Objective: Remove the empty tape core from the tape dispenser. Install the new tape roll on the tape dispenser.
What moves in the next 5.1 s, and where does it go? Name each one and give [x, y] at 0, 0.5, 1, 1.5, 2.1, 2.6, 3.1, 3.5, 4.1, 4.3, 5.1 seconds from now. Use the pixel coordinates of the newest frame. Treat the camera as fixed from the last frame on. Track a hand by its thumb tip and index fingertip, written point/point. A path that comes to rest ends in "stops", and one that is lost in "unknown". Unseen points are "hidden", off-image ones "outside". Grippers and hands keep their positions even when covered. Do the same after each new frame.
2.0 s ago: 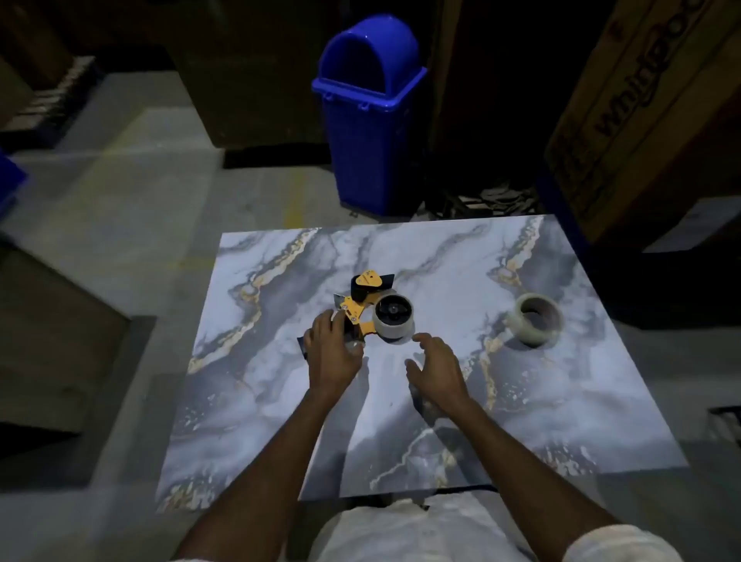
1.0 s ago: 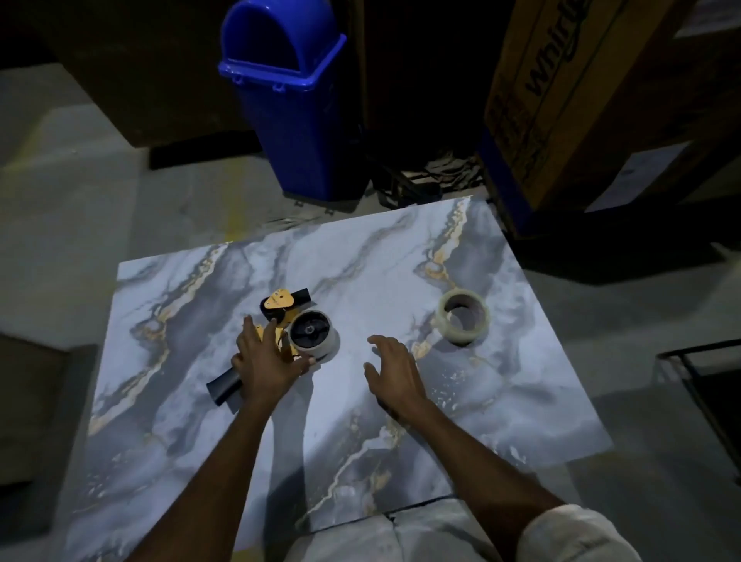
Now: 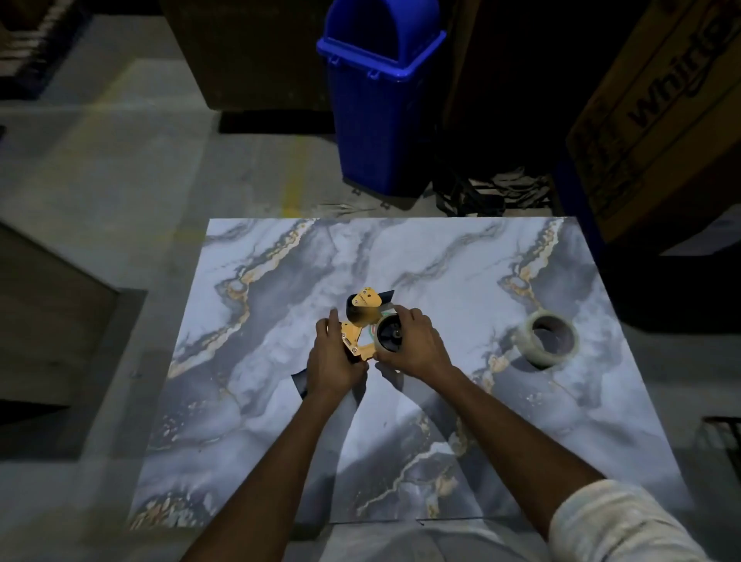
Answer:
empty cardboard tape core: [393, 334] [389, 331] [388, 330] [392, 339] [389, 337] [393, 336] [391, 327] [392, 332] [402, 288] [408, 306] [516, 395]
left hand: [369, 367]/[334, 312] [382, 350]/[369, 288] [381, 348]/[368, 286] [381, 354]/[372, 287] [370, 370]/[338, 311] [370, 366]/[337, 311] [369, 365]/[335, 311] [375, 351]/[336, 314] [373, 359]/[343, 324] [377, 359]/[344, 316] [451, 395]/[439, 382]
right hand: [376, 354]/[390, 313] [373, 349]/[389, 309] [380, 354]/[380, 310] [401, 360]/[376, 320] [370, 358]/[391, 313] [389, 356]/[376, 315] [377, 348]/[384, 312] [380, 353]/[382, 314] [391, 312]/[403, 262] [399, 328]/[412, 276] [506, 410]/[524, 380]

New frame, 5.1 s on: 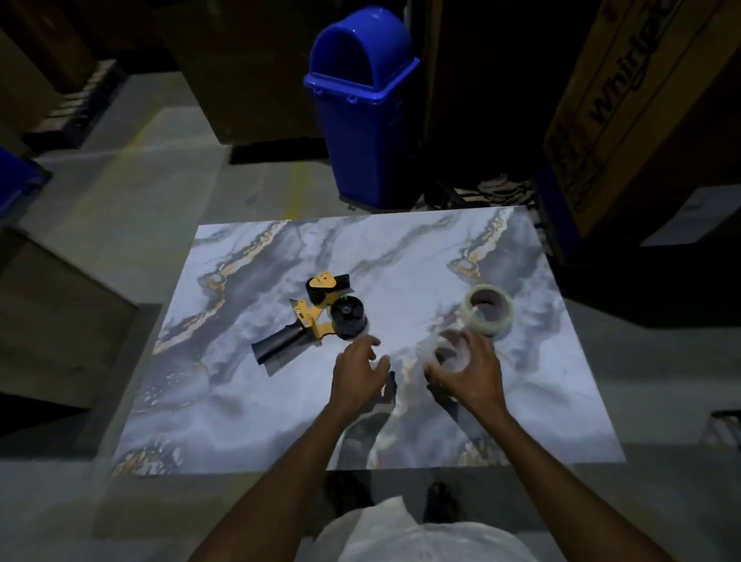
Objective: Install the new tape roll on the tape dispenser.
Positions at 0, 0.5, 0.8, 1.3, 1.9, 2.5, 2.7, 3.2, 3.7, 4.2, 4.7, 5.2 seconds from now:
yellow and black tape dispenser: [314, 316] [314, 316] [314, 316] [314, 316] [314, 316] [314, 316] [314, 316] [312, 315] [317, 317] [325, 298] stops
empty cardboard tape core: [446, 355] [508, 389] stops
roll of clear tape: [487, 309] [487, 309] [487, 309] [489, 307] [425, 315] [391, 321] [386, 327] [383, 319] [391, 328] [399, 319] [398, 287] [368, 279]
left hand: [387, 356]/[379, 346] [416, 390]/[399, 381] [416, 392]/[399, 382] [413, 380]/[388, 361] [392, 339]/[379, 340] [379, 329]/[372, 331] [374, 333]/[366, 330] [290, 309]/[284, 325] [306, 295]/[319, 342] [337, 319]/[334, 323] [337, 330]/[331, 327] [336, 330]/[334, 330]
right hand: [430, 363]/[450, 339] [489, 407]/[505, 370] [490, 396]/[517, 365] [494, 339]/[488, 322] [439, 353]/[431, 334] [392, 360]/[403, 314] [367, 354]/[392, 297] [357, 340]/[393, 299] [369, 348]/[402, 307] [377, 342]/[412, 297] [379, 319]/[410, 253] [370, 309]/[365, 235]

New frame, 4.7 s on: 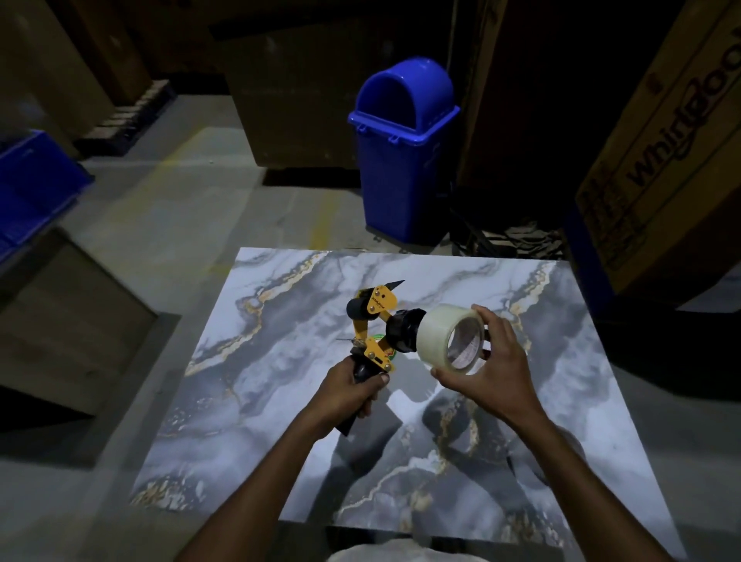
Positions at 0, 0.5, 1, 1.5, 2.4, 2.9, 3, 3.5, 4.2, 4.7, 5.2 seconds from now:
yellow and black tape dispenser: [373, 344] [374, 344] [369, 340] [368, 336] [368, 342] [367, 362] [366, 363] [373, 362] [370, 362] stops
roll of clear tape: [452, 340] [422, 330] [414, 325] [415, 329] [412, 335] [396, 364] [395, 365] [391, 364] [392, 366] [398, 364] [402, 365]
left hand: [384, 377]/[377, 373] [386, 378]/[381, 377] [379, 375]/[375, 372] [371, 370]/[366, 370] [369, 379]/[363, 378] [358, 395]/[339, 387] [358, 395]/[341, 381] [374, 397]/[374, 319] [372, 402]/[379, 324] [376, 393]/[337, 327] [371, 399]/[361, 387]
right hand: [436, 375]/[471, 308] [430, 364]/[428, 286] [419, 362]/[415, 287] [431, 364]/[406, 293] [418, 370]/[411, 299] [392, 394]/[402, 339] [391, 395]/[402, 341] [394, 396]/[395, 338] [391, 402]/[395, 349] [375, 380]/[420, 343] [382, 387]/[416, 335]

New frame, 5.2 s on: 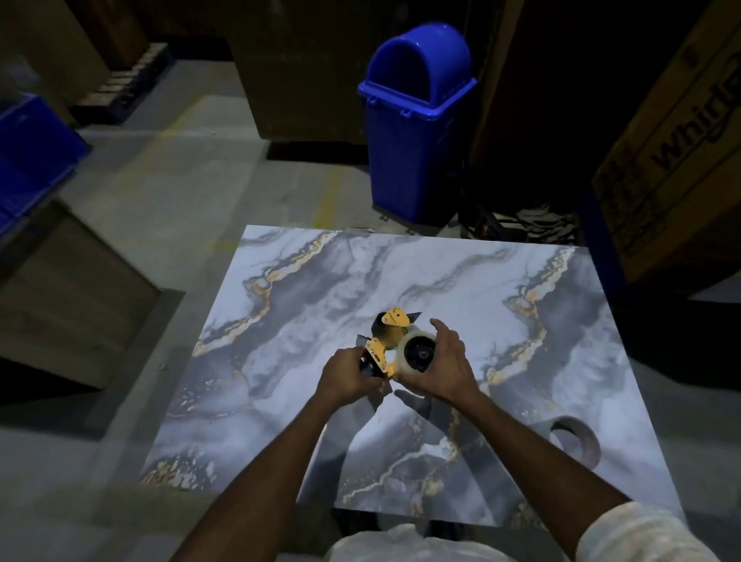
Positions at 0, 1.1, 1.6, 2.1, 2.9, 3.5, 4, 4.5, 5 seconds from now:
yellow and black tape dispenser: [379, 351] [399, 362] [398, 357] [405, 357] [413, 346] [410, 339] [404, 338] [399, 346] [406, 352]
roll of clear tape: [418, 353] [434, 373] [426, 366] [437, 351] [442, 346] [440, 342] [445, 344] [442, 352] [443, 364]
left hand: [385, 386]/[375, 374] [395, 393]/[386, 375] [400, 385]/[390, 367] [403, 393]/[383, 356] [406, 378]/[406, 378] [400, 370]/[403, 371] [397, 369]/[396, 376] [401, 381]/[391, 386] [395, 375]/[382, 369]
right hand: [397, 375]/[432, 322] [419, 392]/[441, 340] [409, 373]/[431, 346] [417, 358]/[444, 331] [429, 357]/[429, 332] [430, 349]/[426, 344] [437, 375]/[451, 318] [432, 389]/[447, 319] [425, 391]/[455, 344]

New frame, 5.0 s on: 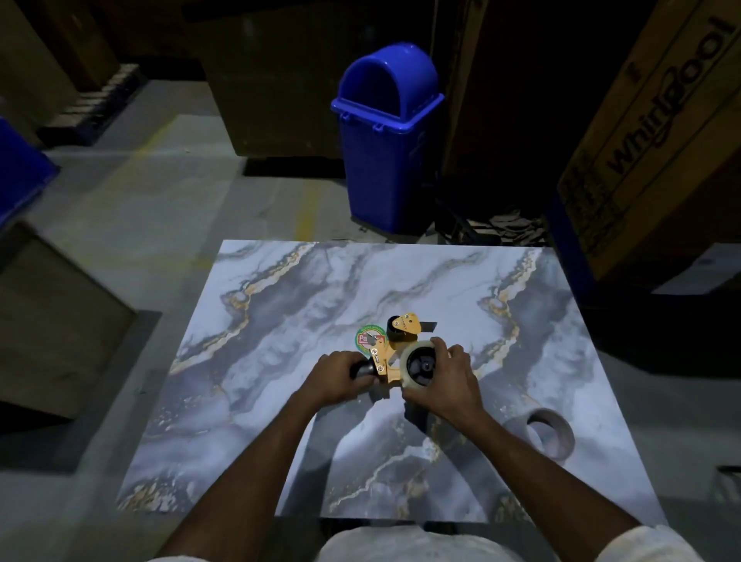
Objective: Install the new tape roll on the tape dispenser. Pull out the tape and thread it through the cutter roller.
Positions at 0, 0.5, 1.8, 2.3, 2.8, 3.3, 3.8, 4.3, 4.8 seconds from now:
yellow and black tape dispenser: [386, 356] [388, 357] [378, 316] [370, 325] [375, 317] [363, 307] [359, 300] [363, 303] [359, 309]
roll of clear tape: [421, 365] [420, 373] [401, 327] [402, 333] [411, 342] [396, 327] [390, 320] [396, 326] [395, 330]
left hand: [375, 379]/[363, 374] [371, 369]/[363, 365] [381, 259]/[381, 274] [375, 264]/[370, 280] [386, 245]/[382, 258] [364, 242]/[361, 256] [356, 230]/[353, 242] [363, 234]/[361, 244] [359, 240]/[357, 251]
right hand: [404, 393]/[432, 345] [406, 398]/[430, 351] [424, 331]/[426, 311] [418, 318]/[419, 339] [411, 296]/[412, 333] [422, 318]/[408, 328] [412, 304]/[406, 333] [400, 293]/[413, 316] [408, 320]/[406, 316]

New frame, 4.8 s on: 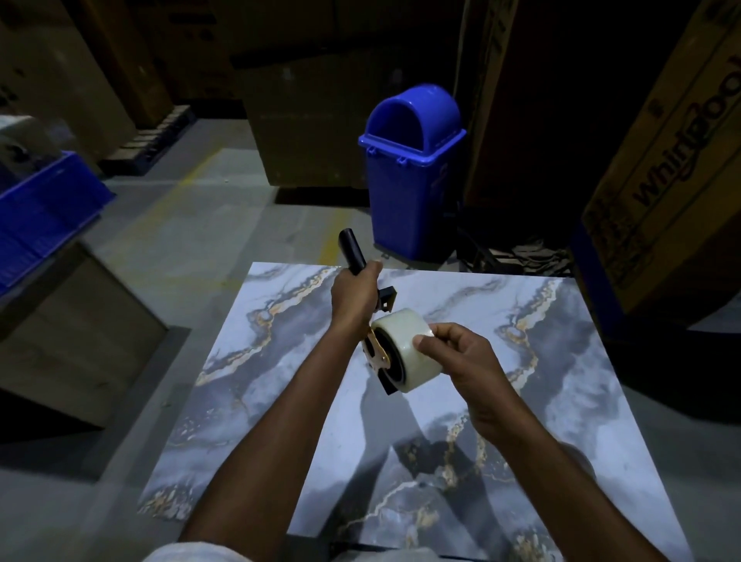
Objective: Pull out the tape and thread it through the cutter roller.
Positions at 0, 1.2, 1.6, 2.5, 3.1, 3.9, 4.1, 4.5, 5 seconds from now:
yellow and black tape dispenser: [374, 329] [374, 357] [376, 373] [372, 364] [378, 367] [381, 367] [384, 370] [378, 367] [389, 388]
roll of clear tape: [406, 350] [399, 372] [399, 384] [397, 383] [402, 392] [406, 398] [410, 401] [401, 394] [410, 411]
left hand: [376, 264]/[374, 274] [379, 302]/[372, 316] [379, 322]/[372, 336] [386, 308]/[380, 318] [393, 313]/[388, 323] [398, 314]/[392, 324] [402, 317]/[396, 325] [391, 315]/[386, 323] [395, 337]/[391, 349]
right hand: [418, 340]/[417, 336] [407, 360]/[411, 356] [404, 365]/[407, 359] [422, 357]/[415, 363] [424, 357]/[423, 368] [424, 372]/[434, 373] [422, 384]/[427, 372] [414, 366]/[416, 368] [420, 397]/[420, 389]

